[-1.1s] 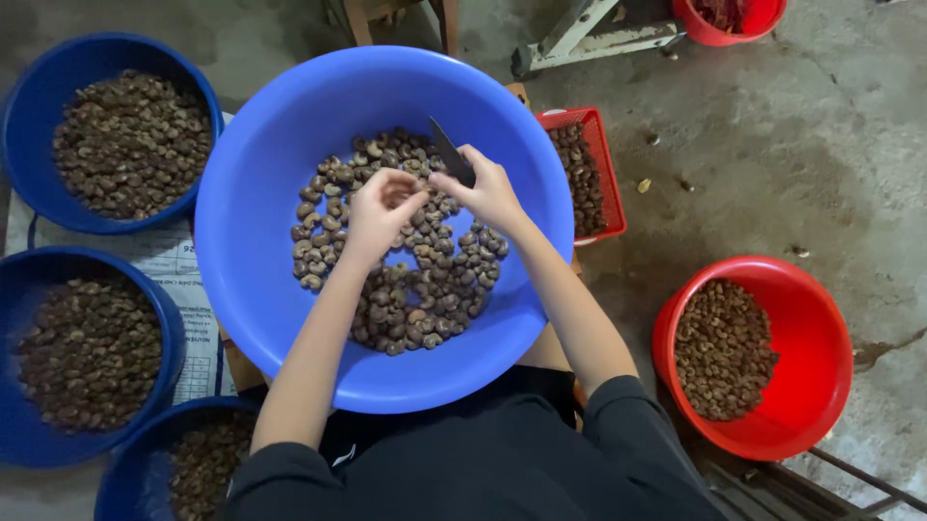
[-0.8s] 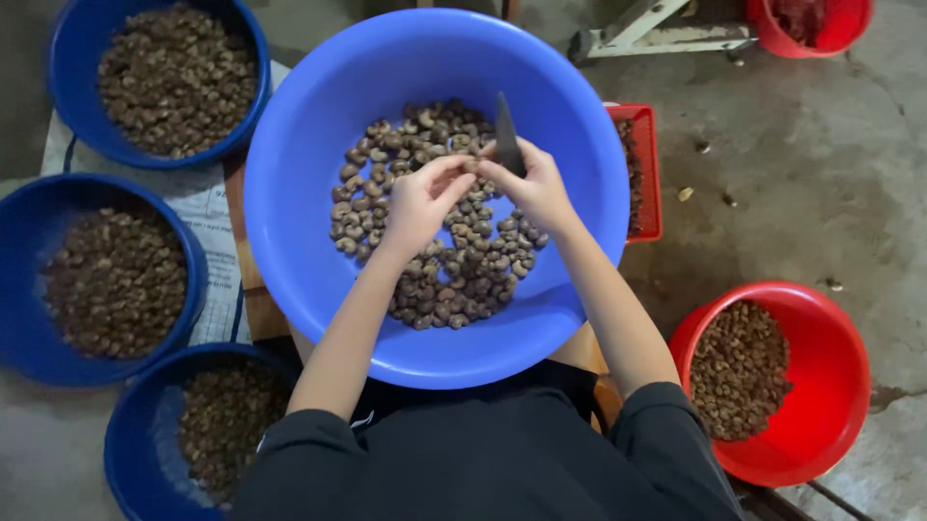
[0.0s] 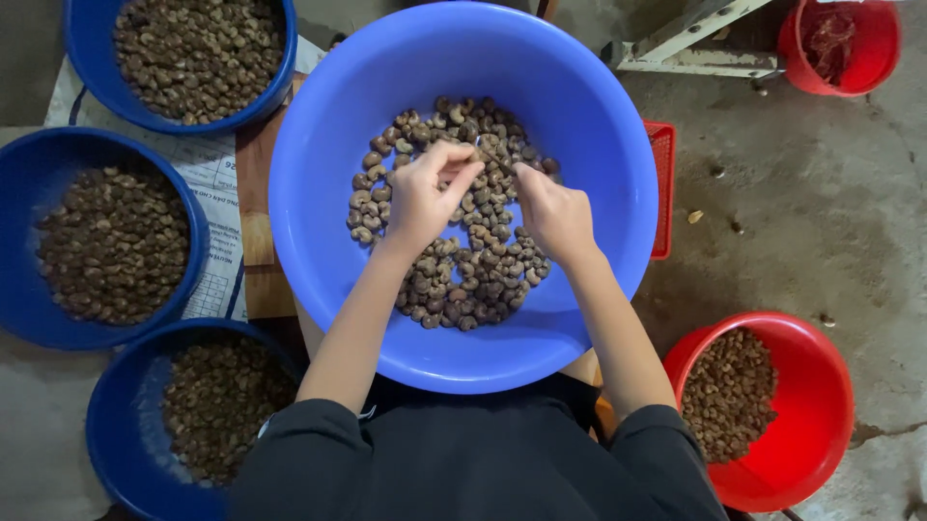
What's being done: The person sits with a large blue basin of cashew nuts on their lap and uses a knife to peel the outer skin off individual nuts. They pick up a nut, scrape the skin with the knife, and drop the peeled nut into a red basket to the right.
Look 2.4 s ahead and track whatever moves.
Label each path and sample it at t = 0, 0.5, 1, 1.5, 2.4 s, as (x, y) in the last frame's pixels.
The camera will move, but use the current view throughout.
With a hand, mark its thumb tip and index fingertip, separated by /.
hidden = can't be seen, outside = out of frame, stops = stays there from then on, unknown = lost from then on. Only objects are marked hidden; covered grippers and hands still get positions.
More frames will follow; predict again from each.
dark-bladed knife: (516, 164) (517, 161) (542, 148) (541, 162) (536, 152)
cashew nut: (475, 152) (475, 149) (509, 170) (512, 173) (496, 159)
left hand: (476, 162)/(470, 150) (478, 164)/(472, 153) (498, 181)/(508, 170) (504, 183)/(511, 169) (491, 173)/(495, 161)

